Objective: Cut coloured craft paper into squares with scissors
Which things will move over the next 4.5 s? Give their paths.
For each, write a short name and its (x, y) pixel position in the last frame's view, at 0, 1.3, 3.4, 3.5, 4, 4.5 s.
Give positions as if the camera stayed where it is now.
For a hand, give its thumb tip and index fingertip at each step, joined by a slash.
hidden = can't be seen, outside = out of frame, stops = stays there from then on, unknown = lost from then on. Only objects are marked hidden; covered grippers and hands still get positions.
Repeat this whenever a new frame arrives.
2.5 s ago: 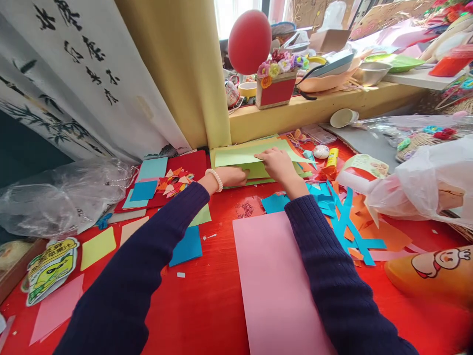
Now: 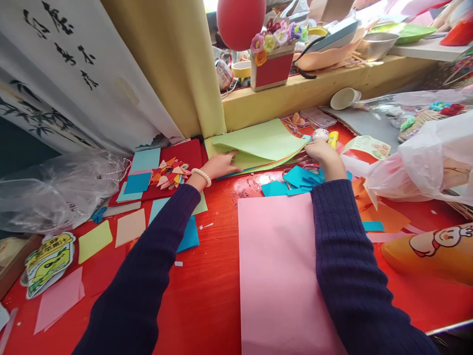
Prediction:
large light green paper sheet: hidden (251, 160) hidden (270, 311) (260, 301) (264, 288)
stack of large coloured paper sheets: (259, 144) (254, 135) (260, 137) (257, 137) (257, 141) (249, 145)
left hand: (240, 169)/(238, 156) (234, 173)/(232, 169) unknown
right hand: (293, 146)/(295, 147) (272, 129)/(266, 131) (262, 144)/(253, 139) (261, 145)/(253, 139) (262, 133)/(254, 136) (250, 154)/(247, 150)

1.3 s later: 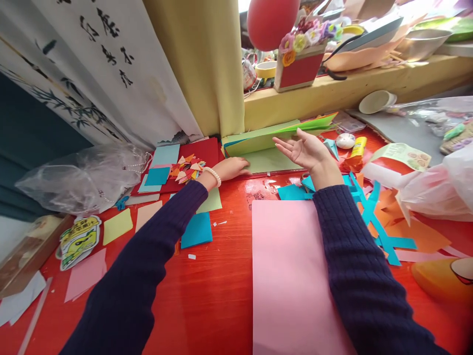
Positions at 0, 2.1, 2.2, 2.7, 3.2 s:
large light green paper sheet: (268, 161) hidden (279, 316) (269, 304) (274, 292)
stack of large coloured paper sheets: (275, 136) (280, 139) (277, 139) (276, 143) (269, 146)
right hand: (295, 131)/(288, 133) (281, 146)/(272, 140) (280, 146)/(272, 140) (283, 134)/(274, 137) (269, 155)/(266, 150)

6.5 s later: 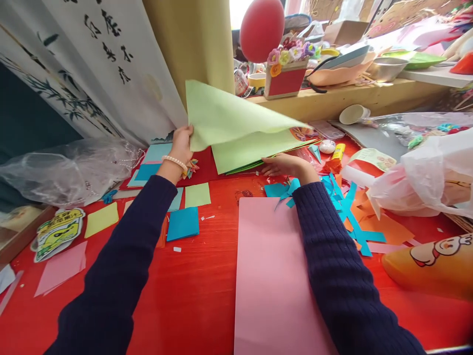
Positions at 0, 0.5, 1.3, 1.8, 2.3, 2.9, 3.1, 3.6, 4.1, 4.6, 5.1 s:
large light green paper sheet: hidden (252, 147) (252, 144) (250, 143) (238, 144) (235, 145) (235, 144) (239, 144) stops
stack of large coloured paper sheets: (259, 153) (252, 162) (261, 155) stops
right hand: (262, 160)/(260, 165) (261, 158)/(258, 162) (259, 164)/(260, 168) (268, 161)/(263, 165) (271, 165)/(264, 164) stops

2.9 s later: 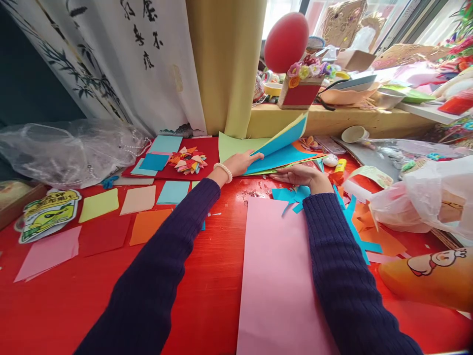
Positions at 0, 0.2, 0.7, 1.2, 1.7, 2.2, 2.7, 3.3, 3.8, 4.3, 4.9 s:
large pink paper sheet: (282, 271) (282, 271) (282, 271) (282, 271) (282, 271) (282, 271) (282, 271) (281, 285) (280, 296) (280, 312) (250, 351)
large light green paper sheet: (248, 146) (247, 145) (251, 146) (250, 146) (252, 146) (253, 146) (252, 146) (263, 158) stops
stack of large coloured paper sheets: (273, 156) (273, 156) (274, 157) (274, 156) (274, 157) (275, 157) (275, 157) (267, 167) stops
pile of blue paper scraps: (340, 201) (340, 201) (340, 201) (340, 201) (340, 201) (340, 201) (340, 201) (340, 201) (340, 201) (336, 227) (342, 258)
left hand: (249, 163)/(261, 158) (255, 170)/(259, 157) (251, 165)/(262, 159) (253, 167)/(260, 158) (254, 169)/(260, 161) (244, 165)/(265, 159) (254, 168)/(258, 163) unknown
right hand: (278, 169)/(271, 167) (279, 171)/(271, 167) (279, 169)/(272, 167) (279, 171)/(272, 167) (279, 171)/(272, 165) (278, 171)/(271, 164) (278, 169)/(271, 165) (289, 128)/(282, 136) (267, 262)/(256, 238) (265, 220)/(260, 199) (272, 218)/(264, 199)

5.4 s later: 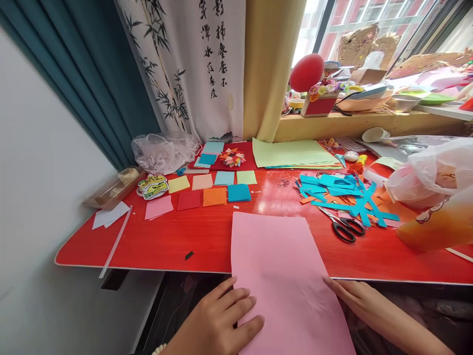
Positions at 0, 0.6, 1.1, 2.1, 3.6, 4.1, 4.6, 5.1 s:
large pink paper sheet: (285, 281) (287, 264) (268, 251) (268, 238) (265, 233) stops
left hand: (253, 322)/(259, 318) (242, 295)/(255, 291) (226, 276)/(239, 272) (258, 232)/(258, 235) (258, 216)/(271, 215) (261, 216)/(270, 214) stops
right hand: (330, 285)/(328, 296) (325, 254)/(322, 250) (293, 230)/(289, 230) (329, 270)/(316, 250) (319, 283)/(305, 266) (325, 285)/(312, 267) (322, 283)/(313, 268) (321, 283)/(315, 267)

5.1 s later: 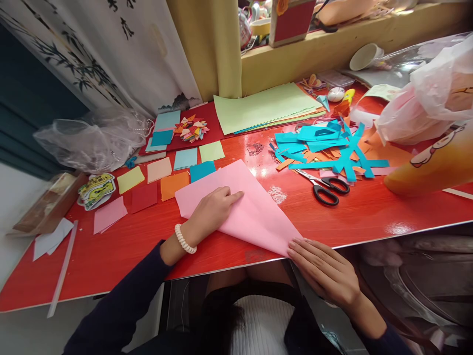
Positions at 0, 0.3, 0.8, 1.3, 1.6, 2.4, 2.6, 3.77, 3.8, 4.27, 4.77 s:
right hand: (299, 261)/(289, 252) (301, 262)/(289, 253) (299, 261)/(288, 252) (346, 262)/(323, 263) (314, 248)/(304, 273) (311, 260)/(305, 274) (311, 260)/(305, 274) (312, 259)/(310, 277) (312, 259)/(310, 277) (311, 260)/(308, 281) unknown

